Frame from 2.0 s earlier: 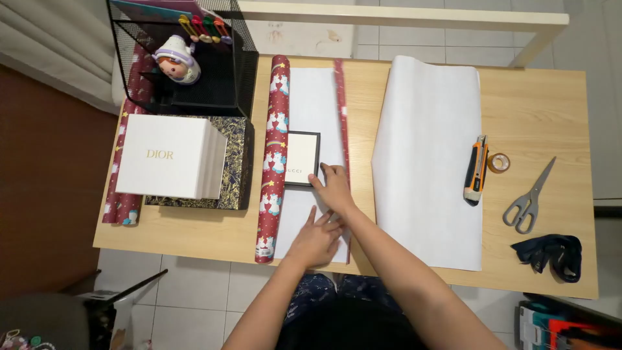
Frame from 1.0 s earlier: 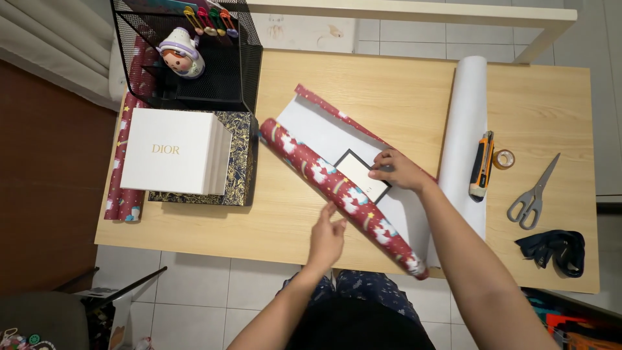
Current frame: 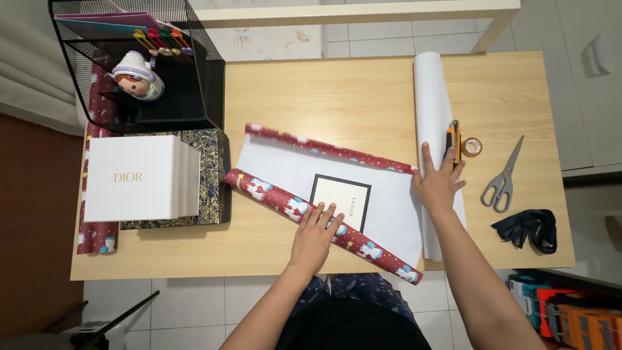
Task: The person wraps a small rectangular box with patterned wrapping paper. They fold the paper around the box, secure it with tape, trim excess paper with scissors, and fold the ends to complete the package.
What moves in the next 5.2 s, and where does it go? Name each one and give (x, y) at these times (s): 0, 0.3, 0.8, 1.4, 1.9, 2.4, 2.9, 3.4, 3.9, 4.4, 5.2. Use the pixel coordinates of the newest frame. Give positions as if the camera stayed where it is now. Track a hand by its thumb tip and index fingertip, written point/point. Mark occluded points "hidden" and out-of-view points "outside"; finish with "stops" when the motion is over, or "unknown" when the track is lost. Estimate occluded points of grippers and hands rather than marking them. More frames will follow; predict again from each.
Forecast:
red unicorn-patterned wrapping paper sheet: (328, 196) (333, 203) (329, 202) (332, 180) (337, 174) (339, 173) (340, 180) (343, 180) (345, 185) stops
small Gucci box: (340, 203) (340, 203) (341, 203) (342, 180) (345, 172) (347, 171) (336, 179) (335, 178) (336, 185) hidden hidden
white curled paper sheet: (435, 156) (466, 154) (475, 151) stops
orange and black utility knife: (453, 151) (479, 147) (490, 149) stops
left hand: (325, 232)/(340, 213) (327, 232)/(341, 214) (327, 229)/(338, 213) (345, 207)/(344, 189) (345, 194)/(346, 174) (354, 200)/(348, 174) (352, 203)/(345, 178) (351, 201)/(345, 181) (351, 202)/(345, 184) (352, 201)/(347, 175) (341, 200)/(348, 183)
right hand: (414, 171)/(424, 145) (447, 168)/(455, 145) (387, 178)/(392, 159) (348, 163)/(336, 140) (354, 144)/(344, 133) (369, 133)/(376, 128) (357, 182)/(368, 182) (374, 152)/(372, 152) (378, 169)/(377, 170) (379, 179)/(382, 188) (355, 212)/(356, 185)

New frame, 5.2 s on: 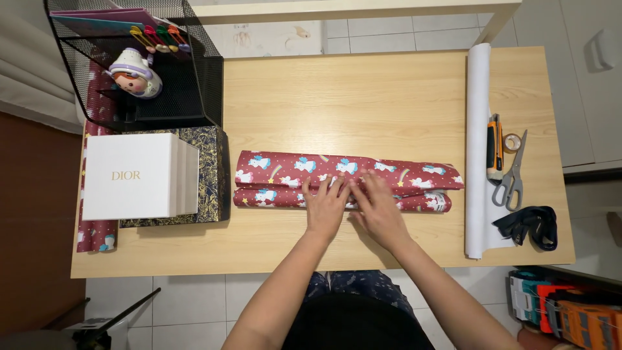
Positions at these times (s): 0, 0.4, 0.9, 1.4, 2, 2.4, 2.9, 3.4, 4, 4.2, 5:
left hand: (341, 199)/(347, 182) (345, 204)/(342, 183) (253, 194)/(246, 202) (251, 197)/(249, 192) (317, 193)/(306, 173) (343, 197)/(340, 176) (345, 196)/(340, 174) (345, 197)/(340, 175) (347, 197)/(343, 174) (347, 197)/(343, 174) (331, 196)/(331, 183)
right hand: (354, 211)/(356, 185) (350, 207)/(350, 182) (361, 200)/(355, 174) (361, 199)/(355, 174) (359, 200)/(351, 176) (390, 177)/(387, 174) (448, 149)/(444, 149) (441, 152)/(463, 129) (444, 173)/(472, 145) (365, 200)/(367, 172) (349, 202)/(350, 180)

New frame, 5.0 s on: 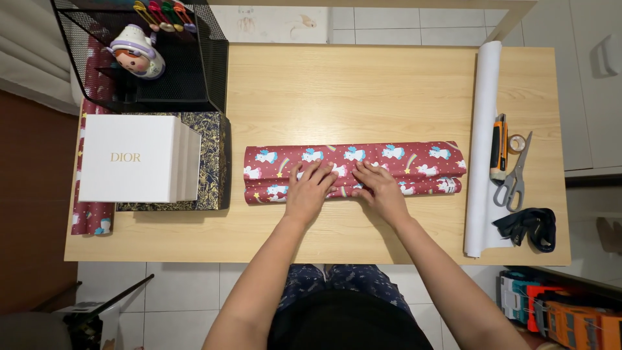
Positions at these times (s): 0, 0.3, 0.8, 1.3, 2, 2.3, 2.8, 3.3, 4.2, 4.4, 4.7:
left hand: (335, 188)/(335, 174) (329, 188)/(334, 175) (333, 189)/(334, 172) (330, 187)/(333, 176) (330, 188)/(333, 177) (331, 189)/(333, 176) (328, 190)/(332, 177) (325, 196)/(330, 184) (330, 202)/(333, 180) stops
right hand: (352, 195)/(354, 173) (366, 184)/(360, 173) (365, 180)/(362, 173) (363, 182)/(361, 176) (365, 184)/(364, 171) (365, 181)/(361, 174) (363, 186)/(361, 172) (350, 197)/(356, 178) (359, 196)/(359, 178) (356, 198)/(358, 180) (354, 198)/(357, 180)

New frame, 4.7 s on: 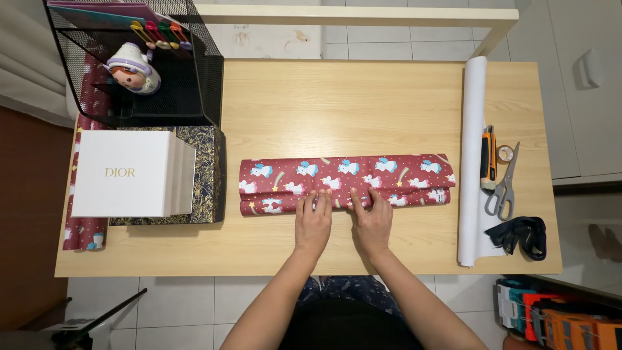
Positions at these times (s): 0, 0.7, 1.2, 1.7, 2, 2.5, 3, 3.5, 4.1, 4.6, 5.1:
orange and black utility knife: (488, 157) (488, 157) (488, 157) (488, 157) (488, 157) (488, 157) (488, 157) (489, 150) (357, 175) (340, 187) (339, 194)
small roll of clear tape: (504, 154) (504, 154) (504, 154) (504, 154) (504, 154) (514, 148) (358, 169) (357, 168) stops
left hand: (324, 211)/(327, 189) (324, 209)/(331, 185) (323, 209)/(328, 188) (323, 210)/(327, 187) (323, 210)/(328, 188) (326, 208)/(332, 188) (329, 210)/(334, 194) (329, 209)/(334, 191) (330, 210)/(333, 193) (331, 210)/(332, 196) (324, 195)/(322, 186)
right hand: (349, 208)/(352, 189) (350, 205)/(356, 184) (352, 205)/(355, 185) (351, 206)/(355, 188) (498, 162)/(498, 151) (508, 154)/(515, 149) (355, 177)/(358, 165) (485, 161)/(497, 160) (362, 193)/(367, 172) (348, 206)/(355, 192) (355, 182)/(358, 173)

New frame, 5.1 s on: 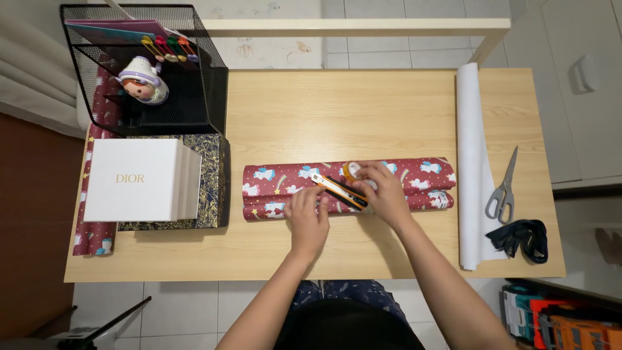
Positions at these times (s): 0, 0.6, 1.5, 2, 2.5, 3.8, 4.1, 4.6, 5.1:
small roll of clear tape: (353, 171) (355, 213) (350, 203) (351, 202) (349, 204) (352, 204) stops
left hand: (326, 197)/(323, 188) (350, 228)/(358, 224) (345, 211)/(353, 213) (345, 213)/(354, 216) (344, 214)/(354, 219) (356, 220)/(352, 206) stops
right hand: (356, 184)/(359, 176) (356, 225)/(361, 217) (358, 201)/(354, 185) (358, 203)/(357, 188) (356, 203)/(357, 188) (370, 211)/(370, 205) (370, 209)/(370, 206) (371, 209)/(371, 206) (369, 214)/(371, 205)

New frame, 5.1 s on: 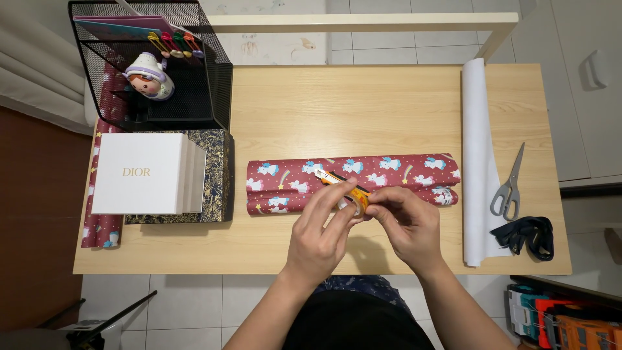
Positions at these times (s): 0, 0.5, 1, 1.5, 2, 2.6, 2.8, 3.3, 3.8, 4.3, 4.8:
orange and black utility knife: (339, 183) (339, 183) (339, 183) (339, 183) (342, 185) (357, 149) (360, 139) (365, 141) stops
small roll of clear tape: (356, 201) (356, 200) (357, 200) (354, 200) (320, 192) (342, 227) (342, 226) (343, 223) (347, 222) (350, 220) (344, 197)
left hand: (358, 215)/(352, 203) (358, 215)/(355, 201) (358, 217)/(355, 203) (357, 214)/(356, 197) (330, 192)/(328, 186) (342, 230)/(341, 224) (340, 231)/(341, 226) (345, 236)/(348, 227) (344, 238)/(359, 224) (351, 226)/(352, 214) (345, 199)/(345, 190)
right hand: (371, 208)/(374, 199) (373, 206)/(373, 196) (372, 202)/(377, 199) (367, 208)/(372, 200) (346, 197)/(348, 176) (358, 164)/(362, 144) (361, 151)/(364, 131) (345, 204)/(339, 172) (352, 194)/(339, 177) (353, 205)/(339, 184) (358, 206)/(344, 194)

